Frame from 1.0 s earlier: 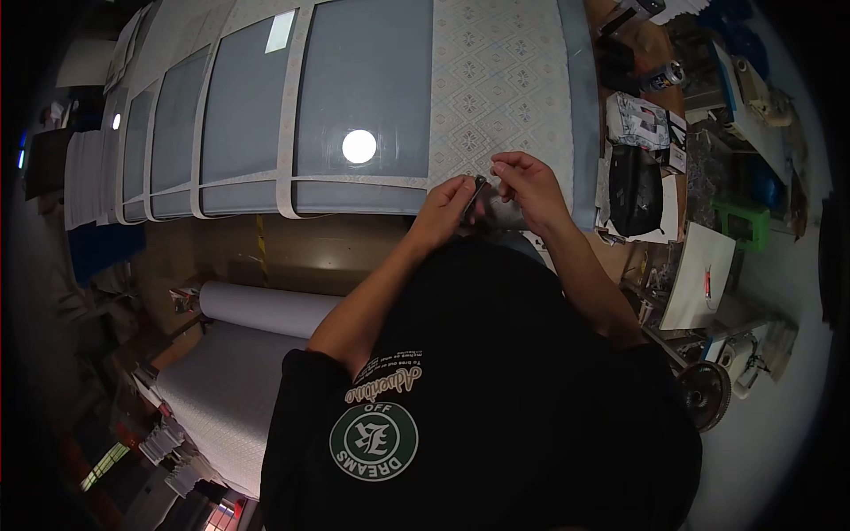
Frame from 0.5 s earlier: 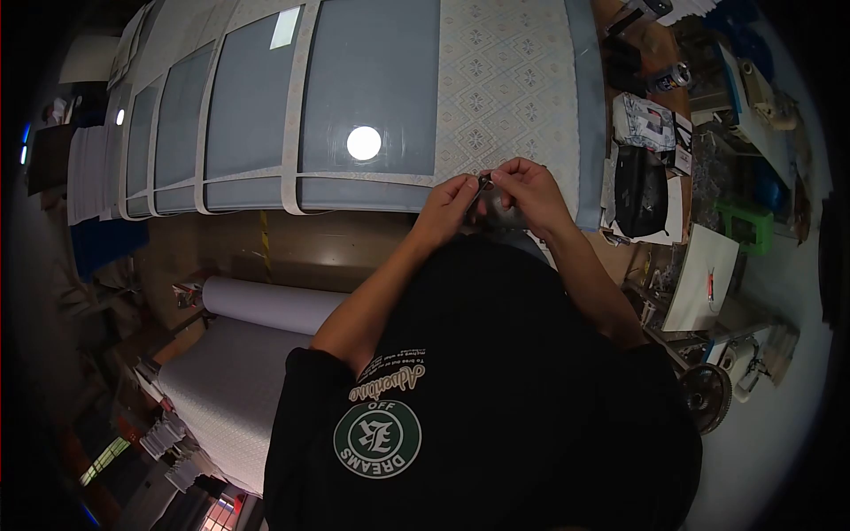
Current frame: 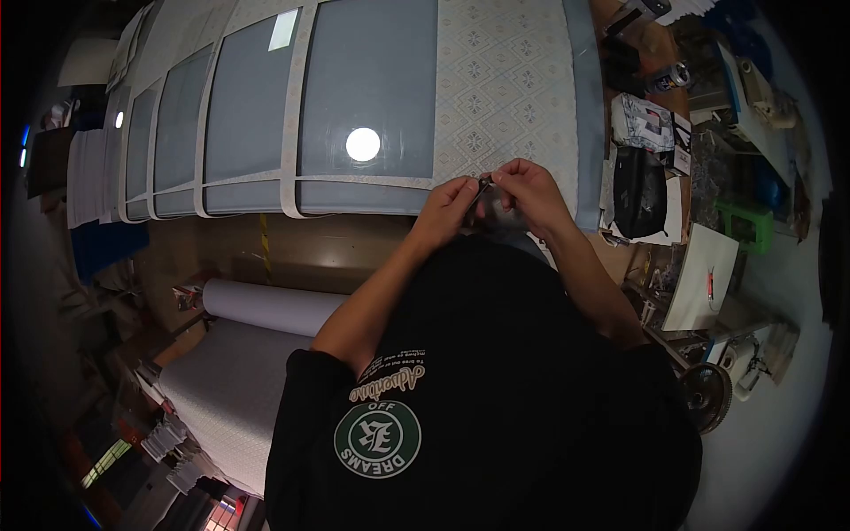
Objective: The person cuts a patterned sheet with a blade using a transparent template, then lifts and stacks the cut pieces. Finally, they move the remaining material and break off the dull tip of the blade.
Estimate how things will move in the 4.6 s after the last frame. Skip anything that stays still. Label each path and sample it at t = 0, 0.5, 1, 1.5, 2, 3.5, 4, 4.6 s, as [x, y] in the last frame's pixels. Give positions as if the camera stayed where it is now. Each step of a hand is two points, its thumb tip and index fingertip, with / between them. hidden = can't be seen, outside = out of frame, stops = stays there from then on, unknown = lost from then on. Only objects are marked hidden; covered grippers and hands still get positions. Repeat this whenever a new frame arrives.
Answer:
left hand: [475, 181]/[483, 202] [477, 182]/[482, 203] [479, 186]/[483, 203] [479, 186]/[484, 203] [479, 187]/[486, 194] [472, 182]/[485, 171] [488, 184]/[499, 173] [489, 186]/[501, 176]
right hand: [495, 174]/[497, 174] [494, 177]/[494, 177] [495, 177]/[496, 177] [492, 179]/[493, 180] [496, 176]/[496, 178] [544, 176]/[545, 174] [512, 186]/[506, 179] [508, 187]/[507, 183]

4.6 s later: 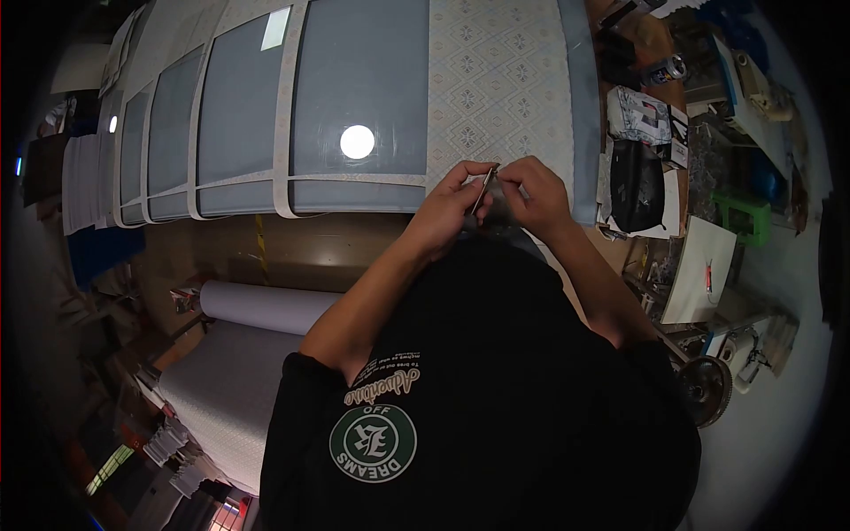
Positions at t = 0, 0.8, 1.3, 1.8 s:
metal utility knife: [482, 192] [542, 194] [484, 168] [455, 228]
small blade piece: hidden [583, 182] [671, 204] hidden
left hand: [484, 182]/[496, 171] [539, 182]/[550, 174] [487, 156]/[489, 141] [446, 219]/[444, 214]
right hand: [504, 182]/[502, 178] [586, 186]/[590, 185] [668, 206]/[671, 205] [644, 207]/[634, 198]

